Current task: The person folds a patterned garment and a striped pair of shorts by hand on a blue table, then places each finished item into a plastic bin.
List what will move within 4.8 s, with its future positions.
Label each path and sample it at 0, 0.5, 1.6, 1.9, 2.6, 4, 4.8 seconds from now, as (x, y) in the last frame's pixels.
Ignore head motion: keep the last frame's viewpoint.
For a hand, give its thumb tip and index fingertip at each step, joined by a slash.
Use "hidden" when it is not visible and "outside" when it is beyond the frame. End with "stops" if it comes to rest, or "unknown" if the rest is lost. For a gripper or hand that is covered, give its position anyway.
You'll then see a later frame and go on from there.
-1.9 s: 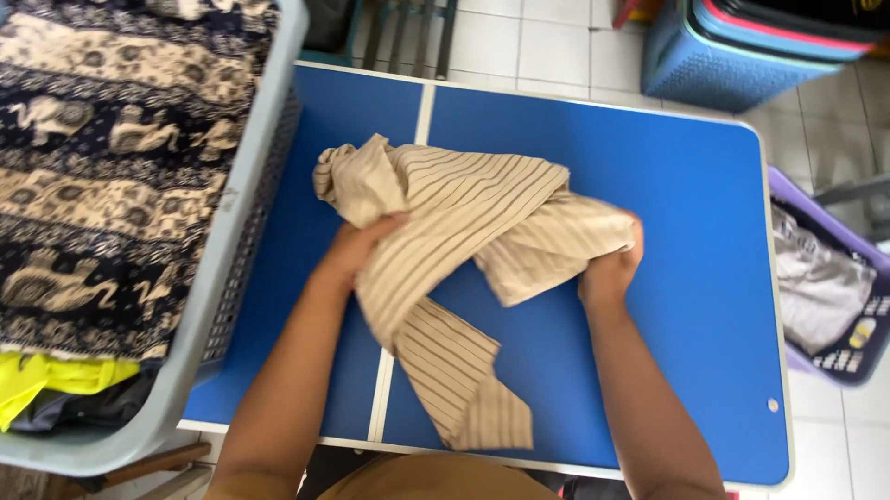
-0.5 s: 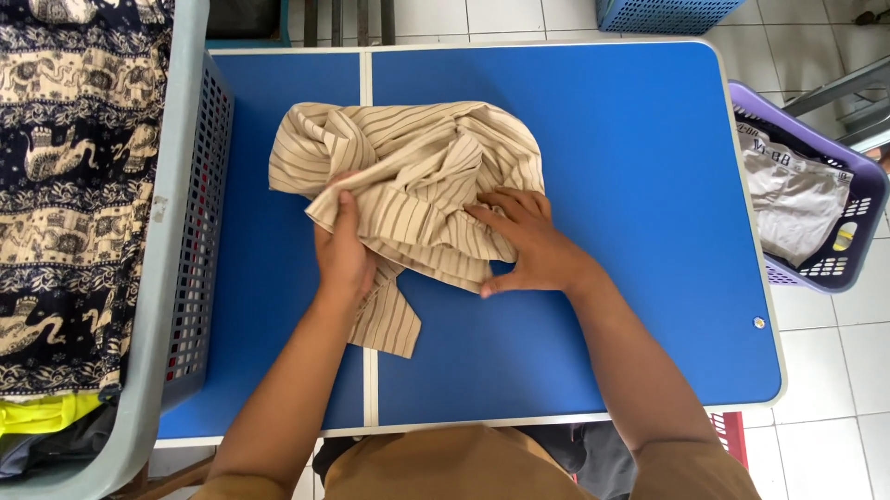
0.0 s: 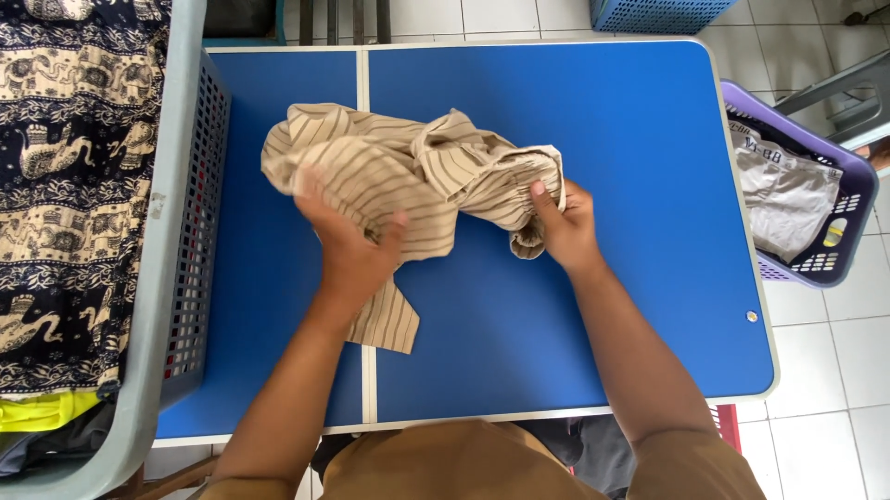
beige striped shorts: (410, 174) (402, 190) (419, 199) (408, 196) (382, 178) (477, 255) (475, 212)
left hand: (395, 221)/(303, 174) (433, 230)/(346, 167) (415, 220)/(367, 171) (353, 205)/(293, 162) (408, 220)/(400, 193) (339, 211)/(327, 192) (308, 179)/(308, 180)
right hand: (536, 183)/(527, 193) (490, 267)/(460, 228) (559, 178)/(561, 170) (552, 179)/(555, 172) (520, 209)/(518, 181) (593, 194)/(621, 160) (723, 146)/(679, 139)

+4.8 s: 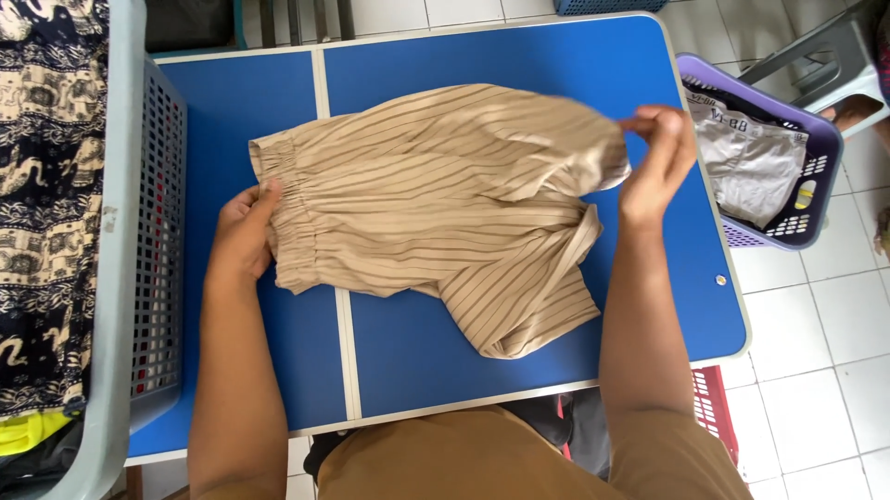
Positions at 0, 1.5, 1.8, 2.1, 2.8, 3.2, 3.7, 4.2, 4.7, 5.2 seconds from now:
beige striped shorts: (445, 201) (457, 197) (449, 202) (458, 189) (456, 209) (463, 187) (458, 175) (455, 162) (443, 147) (475, 174)
left hand: (277, 181)/(279, 183) (287, 179)/(298, 174) (265, 182)/(271, 160) (222, 174)/(245, 152) (237, 187)/(228, 153) (277, 189)/(253, 163) (266, 180)/(215, 160) (310, 214)/(300, 202) (278, 194)/(245, 155) (269, 183)/(251, 164)
right hand: (677, 115)/(638, 113) (585, 159)/(657, 134) (663, 141)/(685, 118) (798, 129)/(784, 150) (733, 125)/(726, 115) (636, 149)/(720, 135) (634, 118)/(680, 117) (605, 146)/(596, 132) (541, 207)/(537, 151) (671, 118)/(682, 116)

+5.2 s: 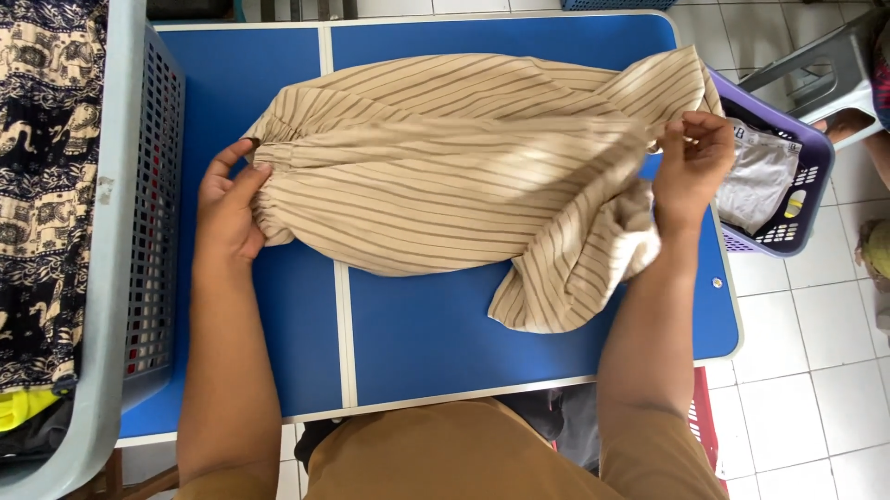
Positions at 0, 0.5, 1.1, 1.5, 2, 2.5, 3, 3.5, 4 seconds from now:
beige striped shorts: (480, 167) (475, 164) (481, 162) (478, 159) (490, 140) (491, 164) (471, 185) (479, 205) (476, 197)
left hand: (266, 166)/(248, 146) (281, 194)/(273, 174) (283, 210)/(240, 137) (320, 253)/(306, 174) (268, 179)/(269, 169) (228, 126)/(275, 142) (261, 170)/(269, 140) (245, 190)/(243, 176) (206, 195)/(232, 165)
right hand: (677, 120)/(688, 119) (632, 210)/(633, 188) (667, 185)/(660, 168) (572, 248)/(595, 171) (660, 153)/(655, 119) (723, 123)/(737, 115) (576, 204)/(571, 184) (640, 218)/(671, 166) (617, 235)/(663, 163)

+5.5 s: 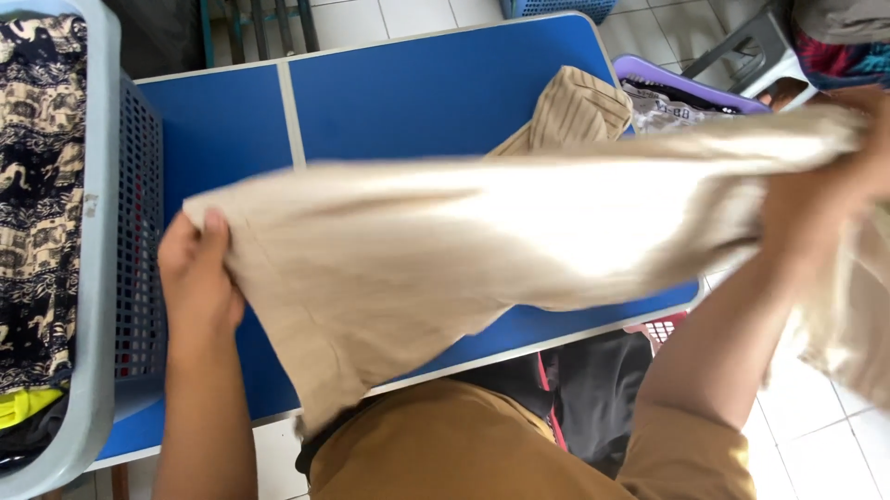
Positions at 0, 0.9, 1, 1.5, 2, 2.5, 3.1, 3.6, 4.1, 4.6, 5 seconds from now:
beige striped shorts: (494, 229) (440, 152) (433, 162) (429, 162) (431, 164) (420, 176) (433, 187) (435, 193) (432, 187) (436, 207) (436, 208)
left hand: (216, 215)/(225, 202) (175, 141)/(188, 144) (174, 147)/(174, 145) (339, 310)/(347, 249) (267, 273)/(288, 237) (272, 285)/(210, 296) (176, 264)/(202, 245) (250, 307)/(252, 287) (204, 288)/(238, 257) (203, 293)/(233, 263) (194, 297)/(222, 256)
right hand: (768, 99)/(783, 87) (633, 6)/outside (602, 13)/outside (598, 134)/(615, 143) (710, 85)/(729, 87) (609, 177)/(624, 178) (797, 101)/(779, 145) (561, 187)/(580, 233) (607, 188)/(597, 178) (606, 188)/(582, 177) (650, 185)/(637, 175)

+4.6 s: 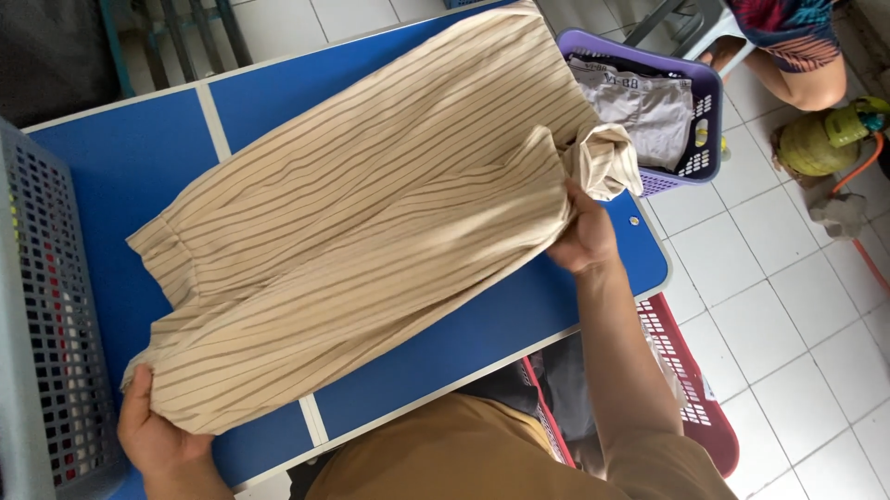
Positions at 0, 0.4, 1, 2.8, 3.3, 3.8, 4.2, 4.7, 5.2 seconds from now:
beige striped shorts: (389, 229) (388, 234) (392, 248) (397, 182) (374, 181) (400, 177) (393, 177) (398, 192) (398, 189)
left hand: (139, 369)/(172, 324) (127, 379)/(155, 323) (97, 396)/(133, 349) (146, 297)/(157, 299) (158, 303)/(163, 298) (244, 322)/(214, 326) (207, 304)/(199, 304) (191, 299)/(165, 293) (154, 299)/(154, 294)
right hand: (563, 183)/(538, 173) (606, 177)/(592, 165) (649, 197)/(646, 185) unknown

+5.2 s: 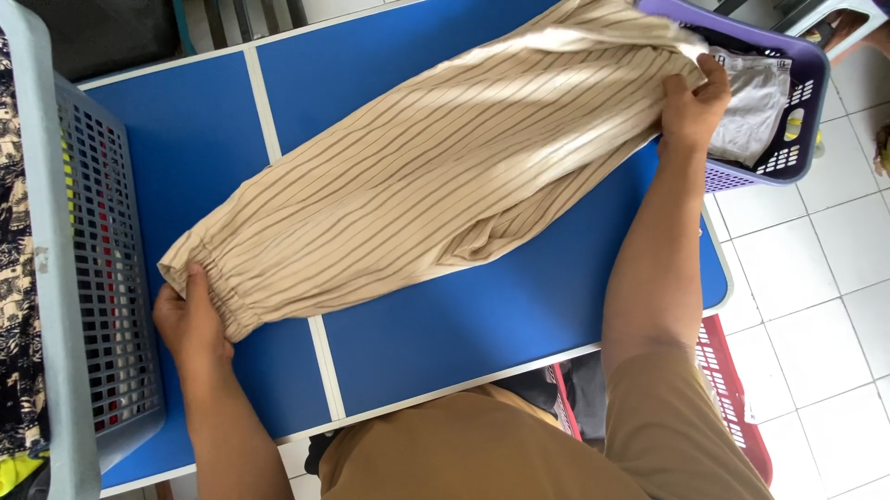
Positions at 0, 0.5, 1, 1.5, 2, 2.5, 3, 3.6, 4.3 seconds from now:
beige striped shorts: (438, 174) (443, 181) (437, 181) (445, 181) (449, 183) (454, 183) (436, 186) (435, 193) (438, 195)
left hand: (194, 265)/(196, 260) (177, 265)/(165, 253) (386, 282)/(380, 254) (377, 312)/(381, 300) (303, 291)/(244, 245) (299, 289)/(241, 241) (231, 226)/(203, 202) (215, 208)/(213, 212) (221, 212)/(212, 217)
right hand: (673, 77)/(700, 56) (725, 89)/(746, 76) (675, 104)/(683, 106) (705, 94)/(717, 83) (675, 115)/(675, 108) (723, 52)/(708, 59) (621, 6)/outside (640, 35)/(641, 33) (611, 68)/(601, 53)

